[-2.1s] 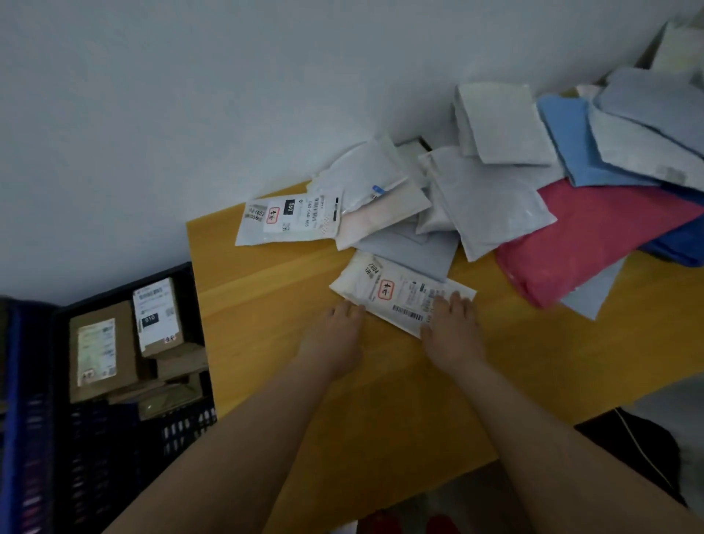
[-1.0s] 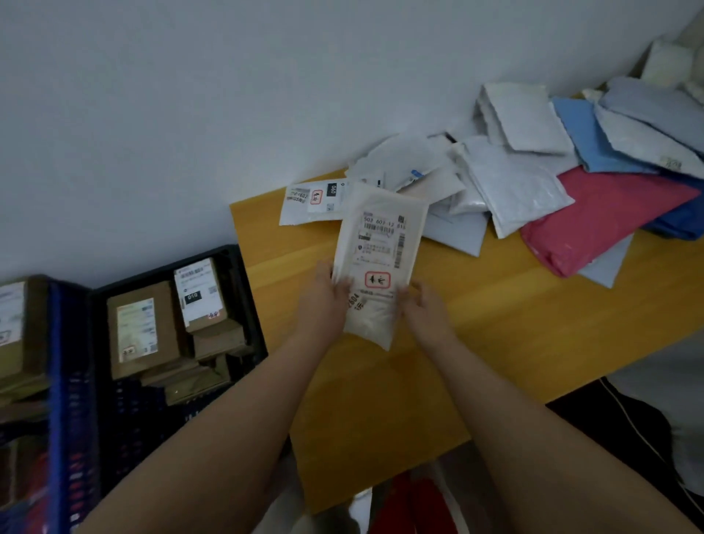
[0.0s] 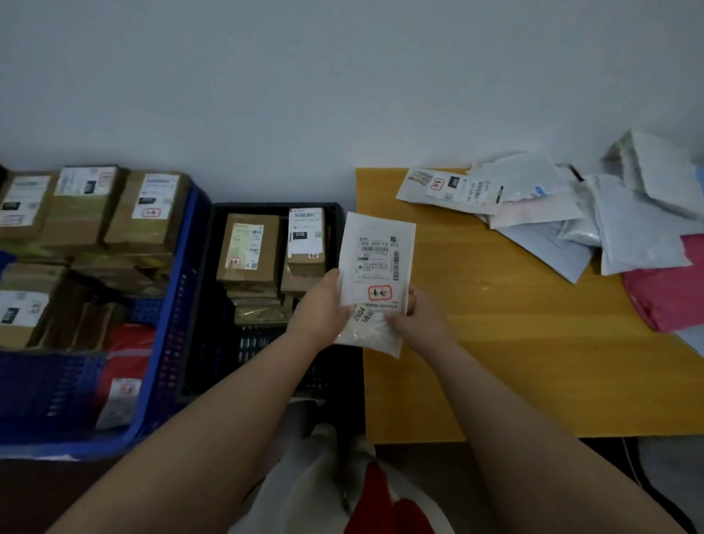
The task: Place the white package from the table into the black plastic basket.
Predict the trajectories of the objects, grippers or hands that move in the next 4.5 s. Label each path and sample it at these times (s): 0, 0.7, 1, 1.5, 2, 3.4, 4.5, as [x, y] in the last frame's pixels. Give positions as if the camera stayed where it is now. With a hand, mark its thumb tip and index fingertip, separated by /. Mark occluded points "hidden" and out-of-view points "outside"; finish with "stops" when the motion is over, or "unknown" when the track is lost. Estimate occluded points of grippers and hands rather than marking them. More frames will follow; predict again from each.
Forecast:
narrow white padded package: [375, 282] [295, 344] [307, 344] [308, 345] [308, 345] [308, 345] hidden
white package with 060 label: [451, 189] [451, 189] [451, 189] [451, 189] [451, 189] [399, 219] [298, 337]
left hand: [352, 305]/[343, 275] [280, 362]/[278, 350] [290, 372]/[290, 354] [286, 345]/[289, 324] [352, 268]/[358, 241] [381, 222]/[374, 205] [292, 356]/[289, 333]
right hand: [387, 312]/[391, 288] [296, 364]/[306, 349] [300, 370]/[313, 352] [307, 344]/[316, 338] [380, 268]/[391, 253] [419, 205]/[430, 191] [301, 358]/[311, 341]

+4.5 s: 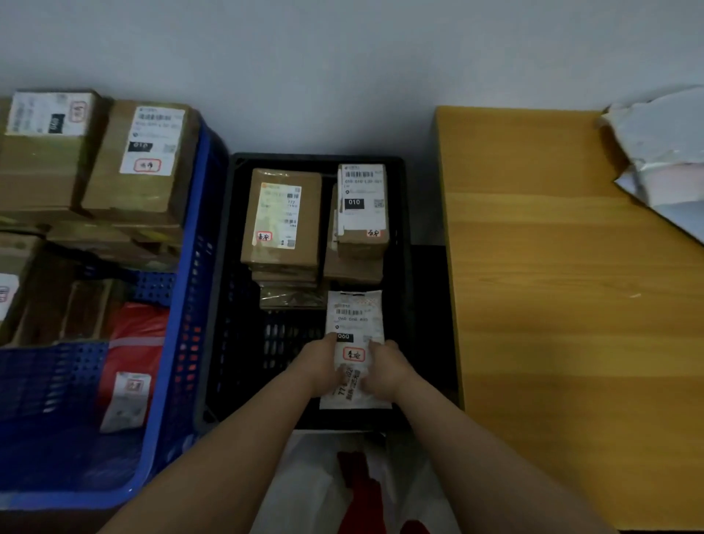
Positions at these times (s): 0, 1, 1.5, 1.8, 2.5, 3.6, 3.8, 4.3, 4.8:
white package with 060 label: [354, 347] [352, 301] stops
crinkled white package marked 2005: [663, 129] [663, 129] [663, 129] [663, 129] [681, 147] [699, 234] outside outside [623, 180]
pinkish-white square package: [673, 183] [673, 183] [673, 183] [673, 194] [596, 240] [546, 338] stops
left hand: [345, 370]/[337, 335] [399, 288]/[398, 244] [615, 228]/[629, 176] [696, 183]/outside [670, 195]/[670, 144] [627, 215]/[621, 198] [656, 181]/[659, 175] outside [517, 195]/[512, 191]
right hand: [358, 373]/[367, 347] [425, 303]/[430, 274] [656, 254]/[671, 219] outside [687, 187]/[695, 171] [652, 285]/[698, 269] outside/[694, 234] outside [602, 201]/[632, 192]

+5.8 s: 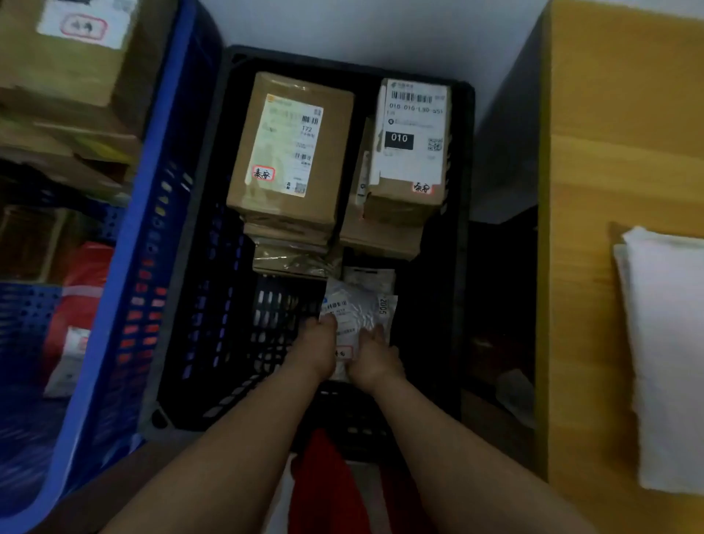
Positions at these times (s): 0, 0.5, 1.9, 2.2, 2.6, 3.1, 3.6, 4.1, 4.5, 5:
crinkled white package marked 2005: [357, 319] [365, 313] [377, 327] stops
pinkish-white square package: [669, 363] [669, 363] [699, 339] outside outside outside [433, 275] [348, 348] [302, 338] [299, 322]
left hand: [336, 354]/[331, 321] [347, 359]/[340, 326] outside outside outside outside [335, 266]/[302, 210] [299, 345]/[294, 328] [272, 334]/[258, 328] [281, 340]/[266, 312]
right hand: [347, 358]/[360, 326] [352, 365]/[365, 329] outside outside outside outside [558, 333]/[554, 299] [369, 389]/[395, 343] [305, 369]/[329, 349] [298, 362]/[320, 326]

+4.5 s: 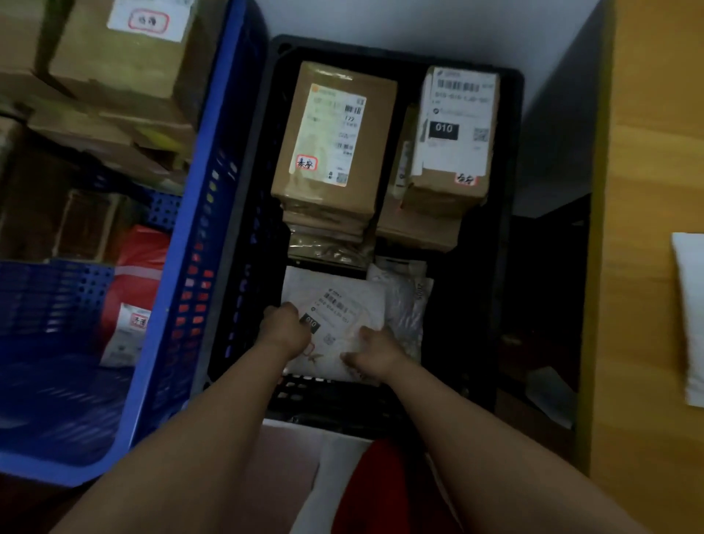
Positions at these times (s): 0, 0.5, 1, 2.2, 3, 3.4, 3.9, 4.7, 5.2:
pinkish-white square package: [333, 324] [331, 309] [347, 302] [347, 302] [347, 302] [347, 302] [347, 302] hidden hidden
glossy white rectangular package: [691, 319] [691, 319] [691, 319] [595, 287] [689, 197] [611, 199] [383, 317] [324, 312] [333, 293]
left hand: [306, 318]/[292, 313] [313, 325]/[299, 298] [346, 317]/[345, 285] outside outside [676, 196]/[668, 183] [352, 390]/[340, 353] [301, 327]/[294, 308] [340, 312]/[339, 280]
right hand: [337, 353]/[359, 336] [329, 347]/[349, 314] [390, 334]/[395, 308] outside outside outside [415, 363]/[463, 300] [332, 355]/[338, 308] [376, 343]/[386, 301]

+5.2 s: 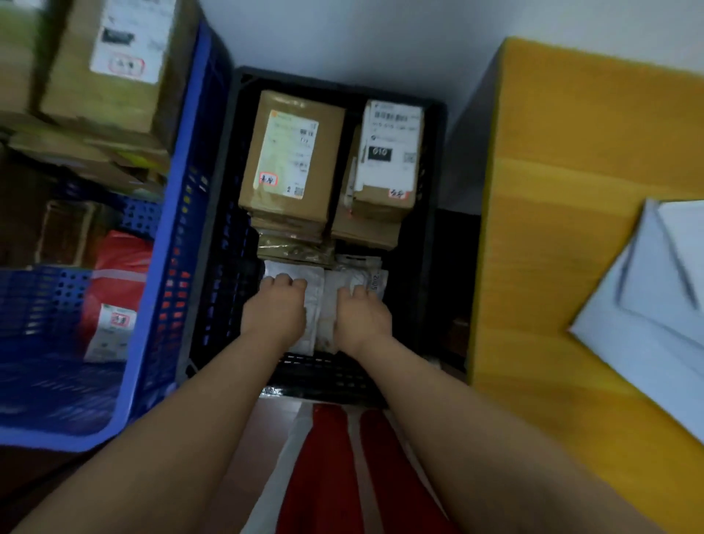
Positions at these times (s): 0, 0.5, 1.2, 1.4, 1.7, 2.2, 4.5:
small white square package: [686, 242] [686, 242] [676, 243] [693, 234] outside [682, 217] [293, 305]
left hand: [301, 303]/[300, 277] [542, 257]/[544, 227] [696, 305]/outside outside outside outside [275, 326]/[276, 317]
right hand: [331, 327]/[340, 293] [550, 260]/[568, 233] outside outside outside outside [300, 345]/[300, 316]

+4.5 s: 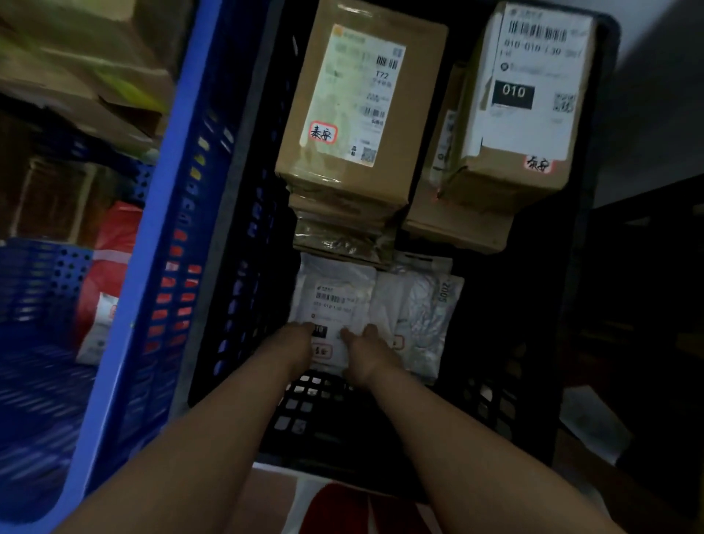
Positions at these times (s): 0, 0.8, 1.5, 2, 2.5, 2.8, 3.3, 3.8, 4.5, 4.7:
small white square package: [333, 312] [336, 291] [336, 291] [336, 291] [336, 291] [336, 291] [336, 291] [336, 291] hidden hidden
small gray package with 010 label: outside outside outside outside hidden hidden hidden [633, 291] [331, 319] [333, 315]
left hand: [310, 340]/[311, 327] outside/[684, 288] outside outside unknown
right hand: [341, 369]/[343, 328] outside outside outside unknown

